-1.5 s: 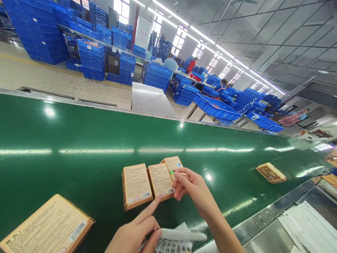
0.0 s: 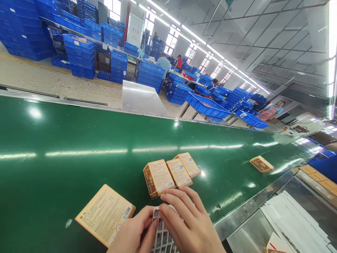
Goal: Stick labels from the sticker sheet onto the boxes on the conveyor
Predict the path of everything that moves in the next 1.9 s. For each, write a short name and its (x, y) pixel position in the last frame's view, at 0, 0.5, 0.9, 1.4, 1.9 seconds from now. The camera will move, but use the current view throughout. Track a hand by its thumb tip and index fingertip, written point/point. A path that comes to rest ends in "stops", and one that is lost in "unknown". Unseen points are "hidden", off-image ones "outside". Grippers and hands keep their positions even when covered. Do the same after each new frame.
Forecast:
holographic sticker sheet: (164, 233) (188, 235) (195, 235) (194, 233) (191, 227)
right hand: (167, 210)/(158, 214) (176, 163)/(178, 170) (177, 163)/(180, 169) (184, 160)/(192, 149) (200, 161)/(198, 155)

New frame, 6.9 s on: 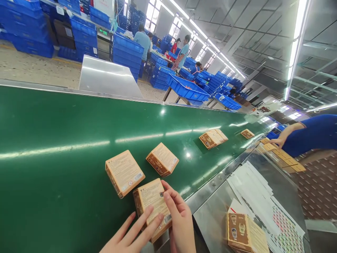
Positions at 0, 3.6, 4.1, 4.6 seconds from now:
tan and brown carton: (153, 207) (169, 155) stops

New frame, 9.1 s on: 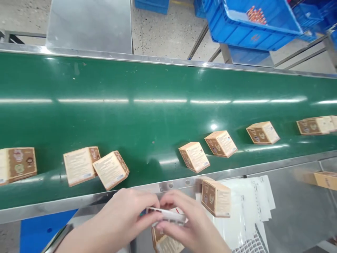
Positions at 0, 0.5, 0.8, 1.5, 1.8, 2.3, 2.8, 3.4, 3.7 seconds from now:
holographic sticker sheet: (167, 214) (111, 239) (119, 238) (141, 220) (143, 218) (160, 210) (117, 223) (104, 222) (118, 228)
tan and brown carton: (81, 165) (81, 165) (81, 165) (81, 165) (81, 165) (81, 165) (142, 159) (134, 170) (134, 170)
left hand: (158, 214)/(153, 223) (118, 224)/(113, 236) (123, 226)/(118, 238) (151, 201)/(150, 208) (156, 200)/(154, 205) (167, 202)/(162, 205) (110, 222)/(109, 224) (118, 214)/(120, 216) (122, 210)/(124, 212)
right hand: (159, 221)/(160, 215) (122, 224)/(120, 219) (126, 219)/(122, 214) (160, 158)/(162, 162) (166, 157)/(166, 161) (184, 152)/(185, 150) (153, 161)/(155, 144) (125, 203)/(120, 207) (149, 181)/(144, 166)

